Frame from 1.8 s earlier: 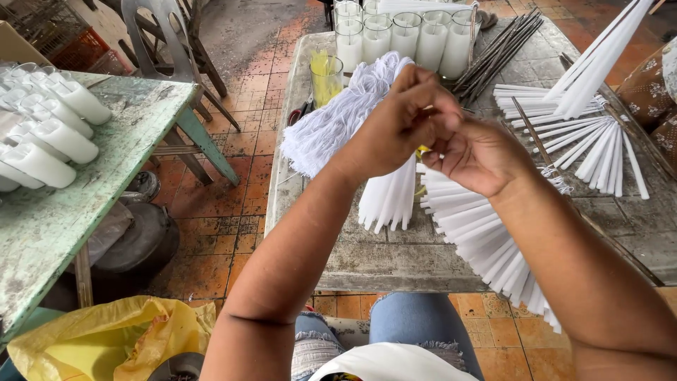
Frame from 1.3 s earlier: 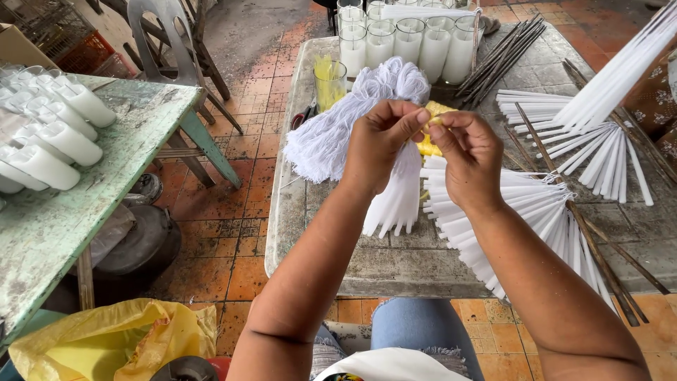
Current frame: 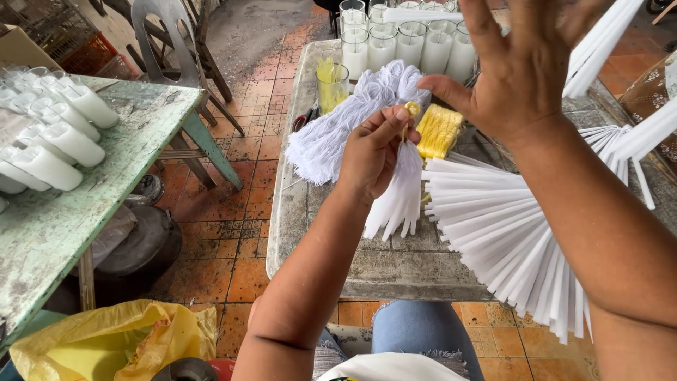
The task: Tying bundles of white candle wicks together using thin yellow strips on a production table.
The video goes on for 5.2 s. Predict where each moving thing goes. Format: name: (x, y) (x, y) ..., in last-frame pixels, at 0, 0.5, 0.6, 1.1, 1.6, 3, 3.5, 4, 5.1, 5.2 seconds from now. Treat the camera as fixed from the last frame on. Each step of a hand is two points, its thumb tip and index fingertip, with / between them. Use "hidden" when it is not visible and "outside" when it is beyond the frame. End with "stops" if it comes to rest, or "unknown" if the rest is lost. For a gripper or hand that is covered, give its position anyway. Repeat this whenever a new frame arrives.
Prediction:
bundle of thin white candles: (399, 197) (398, 196) (397, 196) (398, 197) (398, 204) (467, 166) (478, 123) (485, 94) (433, 146) (433, 146)
roll of yellow plastic strip: (438, 131) (438, 131) (438, 131) (438, 131) (438, 131) (438, 131) (442, 125) (357, 128) (218, 183) (178, 195)
left hand: (404, 115)/(407, 114) (404, 114)/(408, 112) (404, 112)/(409, 113) (412, 121)/(418, 116) (420, 124)/(420, 122) (404, 125)/(408, 122) (451, 146)/(423, 116) (330, 146)/(322, 126) (251, 201)/(260, 178) (214, 210)/(222, 188)
right hand: (417, 83)/outside (423, 106)/(432, 99) (423, 121)/(426, 110) (422, 108)/(431, 111) (435, 108)/(438, 111) (573, 42)/(573, 55) unknown

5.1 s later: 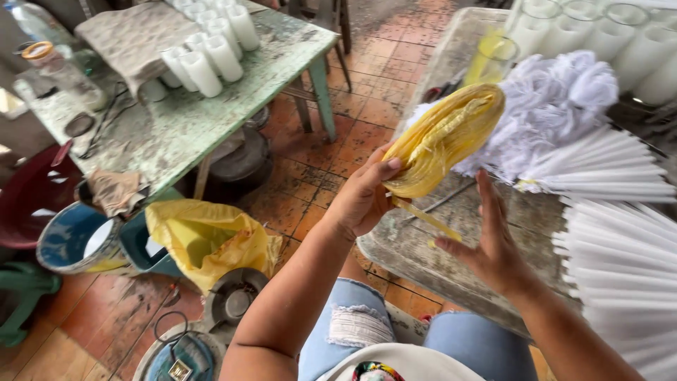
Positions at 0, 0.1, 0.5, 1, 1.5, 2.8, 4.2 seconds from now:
roll of yellow plastic strip: (444, 138) (389, 137) (182, 123) (137, 143) (171, 159) stops
left hand: (398, 162)/(405, 141) (357, 159)/(362, 139) (194, 127)/(175, 136) (186, 140)/(165, 140) (479, 71)/(476, 71) (555, 50)/(556, 54) (452, 263)/(456, 232)
right hand: (438, 246)/(475, 180) (430, 266)/(459, 203) (427, 268)/(449, 228) (423, 263)/(438, 227) (465, 249)/(470, 228) (491, 260)/(512, 237) (436, 251)/(444, 246)

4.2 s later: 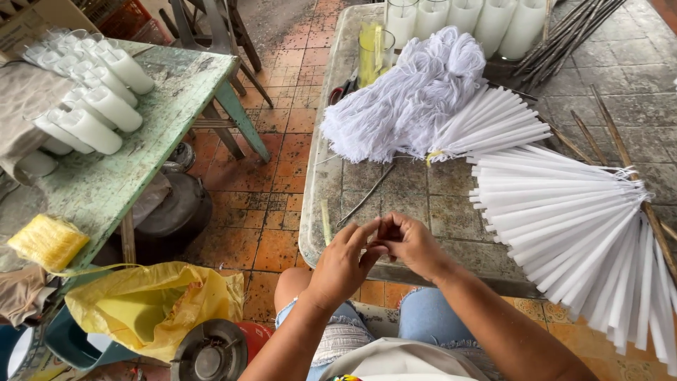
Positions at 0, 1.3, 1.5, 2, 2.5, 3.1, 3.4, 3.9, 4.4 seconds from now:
bundle of thin white candles: (561, 217) (561, 217) (561, 217) (561, 217) (561, 217) (561, 217) (561, 217) (572, 205) (548, 193)
wooden stick: (645, 206) (645, 206) (645, 206) (645, 206) (645, 206) (645, 206) (638, 204) (636, 121) (539, 102)
long metal needle: (366, 196) (380, 205) (383, 202) (383, 201) (449, 213) (382, 216) stops
thin yellow strip: (326, 222) (364, 253) (368, 252) (369, 252) (386, 214) (394, 232) (381, 226) (343, 217) (360, 224)
left hand: (384, 252)/(380, 223) (371, 189)/(372, 191) (372, 186)/(374, 189) (375, 189)/(376, 188) (367, 167)/(367, 164) (394, 201)/(398, 187) (379, 198)/(382, 186) (354, 193)/(355, 181) (362, 60)/(357, 12)
right hand: (369, 245)/(375, 238) (389, 211)/(392, 203) (385, 212)/(389, 203) (387, 212)/(390, 205) (396, 199)/(389, 195) (661, 212)/(658, 202) (646, 223)/(650, 214) outside (637, 158)/(635, 126)

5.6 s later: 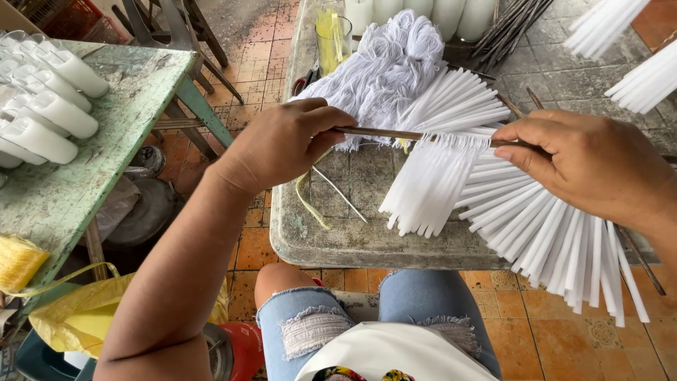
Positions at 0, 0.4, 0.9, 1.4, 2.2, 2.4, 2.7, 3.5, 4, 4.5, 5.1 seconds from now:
bundle of thin white candles: (432, 185) (430, 188) (407, 181) (412, 175) (419, 177) (420, 179) (419, 179) (407, 175) (402, 172) (359, 165) (355, 158)
wooden stick: (465, 140) (470, 144) (489, 137) (487, 137) (503, 139) (504, 141) (506, 142) (492, 136) (477, 133) (469, 98) (461, 63)
long metal needle: (340, 194) (340, 194) (340, 194) (348, 195) (331, 132) (343, 131) (350, 129) (359, 124) (400, 130) (376, 102) (369, 87)
thin yellow strip: (301, 196) (301, 196) (301, 196) (310, 207) (277, 178) (283, 175) (292, 168) (313, 154) (352, 159) (316, 143) (314, 137)
left hand: (341, 131)/(351, 120) (381, 140)/(387, 135) (398, 133)/(401, 127) (319, 170)/(324, 166) (272, 136)/(276, 137) (286, 133)/(288, 135) (296, 131)/(298, 131) (326, 121)/(325, 121) (362, 136)/(363, 133) (316, 117)/(323, 120) (306, 112)/(314, 117)
right hand: (506, 155)/(502, 132) (470, 159)/(475, 136) (511, 153)/(506, 136) (533, 151)/(541, 137) (555, 156)/(559, 146) (555, 157)/(559, 145) (556, 155)/(560, 146) (538, 148)/(543, 138) (516, 153)/(509, 136) unknown

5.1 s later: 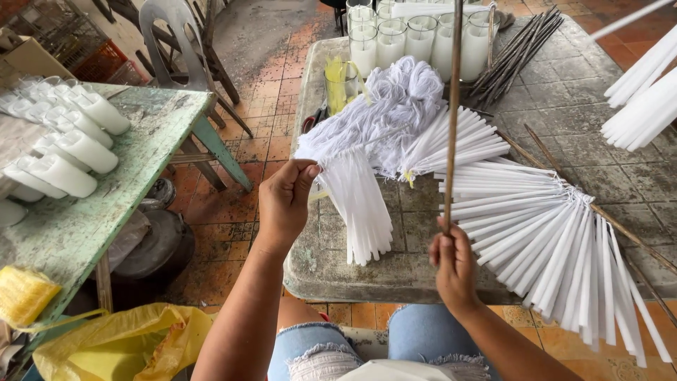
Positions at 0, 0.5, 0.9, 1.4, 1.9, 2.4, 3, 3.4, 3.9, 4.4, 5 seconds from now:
bundle of thin white candles: (358, 204) (358, 205) (372, 204) (377, 205) (383, 215) (388, 223) (390, 206) (396, 215) (394, 214) (400, 211) (399, 218)
wooden stick: (453, 116) (539, 94) (520, 65) (492, 64) stops
long metal needle: (368, 143) (353, 149) (391, 148) (398, 143) (408, 159) (415, 180) (442, 183) (488, 220) (385, 217) (339, 216) (338, 250)
thin yellow strip: (317, 196) (319, 196) (333, 201) (337, 198) (351, 192) (348, 176) (403, 147) (406, 153) (456, 193) (466, 191) (468, 197)
left hand: (310, 166)/(318, 169) (316, 170)/(318, 172) (333, 182)/(335, 184) (343, 180)/(342, 179) (361, 163)/(358, 158) (362, 161)/(365, 126) (515, 214)/(512, 227) (592, 258)/(583, 288) (615, 354)/(601, 343) (346, 246)/(350, 241) (404, 149)/(403, 137)
right hand: (448, 239)/(440, 223) (540, 173)/(541, 142) (515, 109)/(520, 95) (486, 85)/(516, 49) (379, 182)/(377, 145) (373, 168)/(368, 169) (397, 161)/(384, 147) (395, 150)/(388, 129) (392, 146)/(384, 138) (410, 140)/(403, 129) (407, 150)/(407, 119)

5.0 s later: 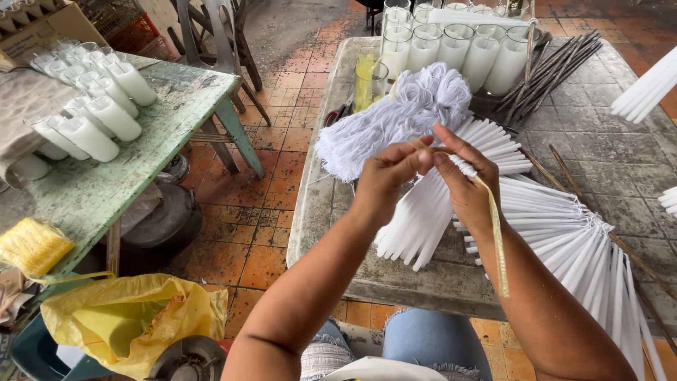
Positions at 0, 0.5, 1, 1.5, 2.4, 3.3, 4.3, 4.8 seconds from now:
thin yellow strip: (492, 206) (470, 131) (443, 130) (437, 132) (481, 93) (500, 133) (470, 150) (461, 151)
left hand: (434, 151)/(433, 140) (467, 118)/(470, 106) (449, 107)/(453, 92) (446, 108)/(450, 85) (458, 122)/(462, 104) (487, 134)/(493, 133) (461, 154)/(463, 144) (454, 157)/(459, 152)
right hand: (436, 153)/(441, 123) (460, 107)/(429, 110) (450, 134)/(452, 132) (443, 136)/(445, 134) (464, 103)/(467, 97) (488, 146)/(480, 137) (470, 158)/(470, 154) (470, 150)/(468, 146)

